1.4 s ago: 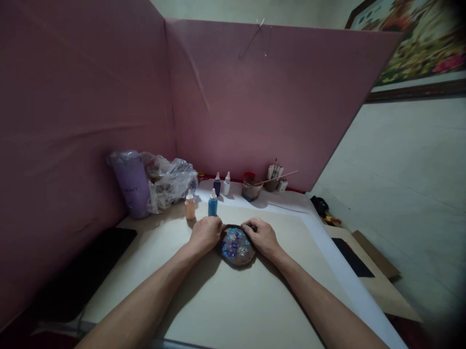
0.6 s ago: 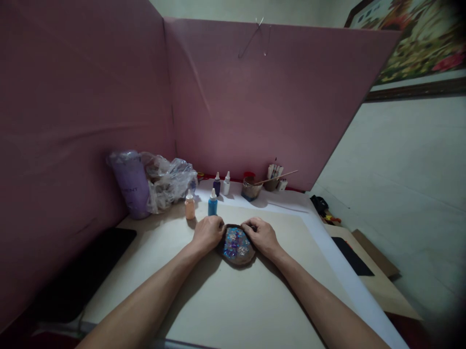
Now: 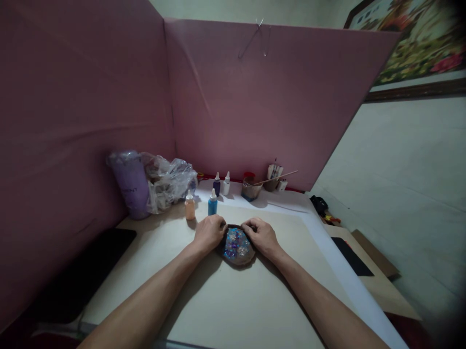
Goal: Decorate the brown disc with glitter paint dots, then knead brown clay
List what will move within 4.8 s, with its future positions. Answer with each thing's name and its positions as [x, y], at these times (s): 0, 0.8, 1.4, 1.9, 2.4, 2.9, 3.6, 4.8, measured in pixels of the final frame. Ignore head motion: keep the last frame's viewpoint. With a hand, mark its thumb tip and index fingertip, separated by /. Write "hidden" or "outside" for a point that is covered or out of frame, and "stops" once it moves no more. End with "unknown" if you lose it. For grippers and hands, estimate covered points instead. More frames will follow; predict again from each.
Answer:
left hand: [226, 225]/[225, 228] [223, 227]/[222, 230] [222, 228]/[220, 232] [219, 229]/[217, 235] [219, 230]/[214, 238] [217, 233]/[214, 240] [218, 233]/[211, 241] [220, 238]/[211, 244]

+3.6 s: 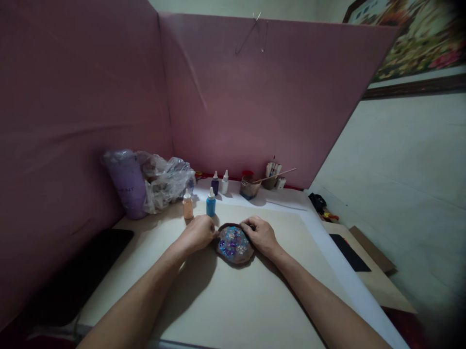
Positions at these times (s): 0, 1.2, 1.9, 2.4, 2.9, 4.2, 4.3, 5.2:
left hand: [217, 232]/[210, 240] [218, 237]/[209, 243] [218, 235]/[210, 244] [217, 233]/[211, 242] [221, 233]/[210, 242] [217, 243]/[211, 255] [217, 240]/[210, 252] [218, 251]/[221, 252]

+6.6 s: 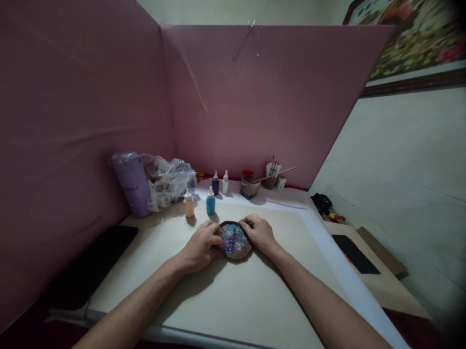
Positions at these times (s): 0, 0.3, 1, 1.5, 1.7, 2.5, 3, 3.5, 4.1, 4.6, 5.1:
brown clay disc with glitter dots: [234, 240] [235, 240] [235, 240] [237, 240] [244, 239] [234, 241] stops
left hand: [224, 254]/[225, 253] [225, 255]/[228, 252] [230, 259]/[232, 258] [234, 258]/[237, 258] [242, 258]/[245, 255] [218, 216]/[216, 222] [212, 221]/[215, 219] [214, 221]/[217, 222] [216, 220]/[218, 223] [216, 219]/[217, 224] [219, 222]/[219, 228]
right hand: [242, 222]/[240, 226] [243, 222]/[240, 225] [242, 222]/[240, 225] [242, 222]/[240, 225] [243, 220]/[241, 225] [247, 213]/[243, 219] [248, 219]/[246, 222] [248, 219]/[246, 223] [248, 221]/[246, 226] [248, 221]/[248, 228] [245, 224]/[246, 230]

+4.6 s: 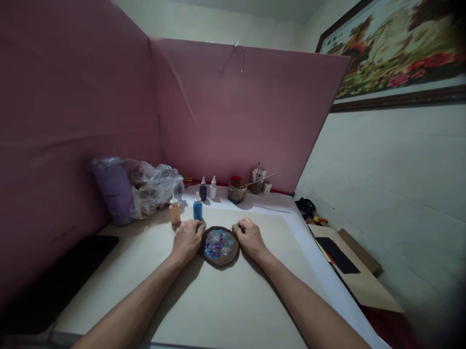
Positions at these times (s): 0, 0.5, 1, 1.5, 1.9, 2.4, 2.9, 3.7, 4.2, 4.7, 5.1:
brown clay disc with glitter dots: [220, 246] [221, 247] [221, 247] [221, 247] [221, 245] [221, 244] [219, 245] [266, 224] [275, 221] stops
left hand: [204, 225]/[204, 230] [206, 228]/[206, 235] [207, 230]/[207, 233] [206, 232]/[206, 235] [206, 231]/[207, 230] [210, 234]/[214, 228] [212, 232]/[213, 229] [259, 206]/[258, 211] [268, 205]/[266, 207] [256, 208]/[252, 203] [231, 227]/[231, 218]

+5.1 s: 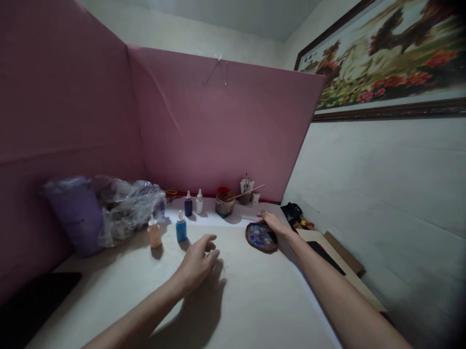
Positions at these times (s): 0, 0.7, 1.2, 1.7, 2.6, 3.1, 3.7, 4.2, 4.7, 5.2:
orange glitter paint bottle: [154, 235] [154, 235] [154, 235] [154, 235] [154, 229] [153, 227] [212, 202] [210, 214] stops
blue glitter paint bottle: [181, 230] [181, 230] [181, 230] [181, 230] [181, 230] [181, 230] [181, 230] [181, 230] [181, 232] [200, 211]
left hand: [216, 249]/[217, 237] [194, 242]/[192, 249] [190, 240]/[193, 246] [180, 233]/[185, 239] [167, 226]/[165, 225] [160, 223]/[158, 220] [216, 199]/[214, 197] [213, 202]/[207, 197] [180, 224]/[182, 221] [201, 205]/[200, 203]
right hand: [259, 211]/[256, 218] [194, 253]/[201, 259] [202, 253]/[205, 262] [214, 239]/[212, 252] [212, 246]/[209, 257] [212, 246]/[209, 260] [210, 248]/[212, 262] [210, 248]/[212, 261] [207, 249]/[209, 264] [207, 249]/[209, 262]

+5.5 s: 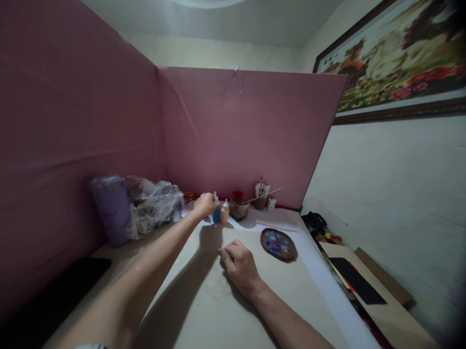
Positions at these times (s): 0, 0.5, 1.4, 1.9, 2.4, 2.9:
clear plastic bag of clay: [154, 205] [154, 205] [153, 207] [158, 209] [171, 214] [166, 213]
left hand: [218, 206]/[215, 204] [167, 215]/[165, 205] [168, 236]/[176, 230] [166, 238]/[177, 230] [155, 219]/[163, 215] unknown
right hand: [221, 250]/[223, 263] [221, 250]/[222, 264] [161, 207]/[155, 210] [170, 201]/[169, 202] [179, 198]/[178, 202] [168, 197]/[171, 195]

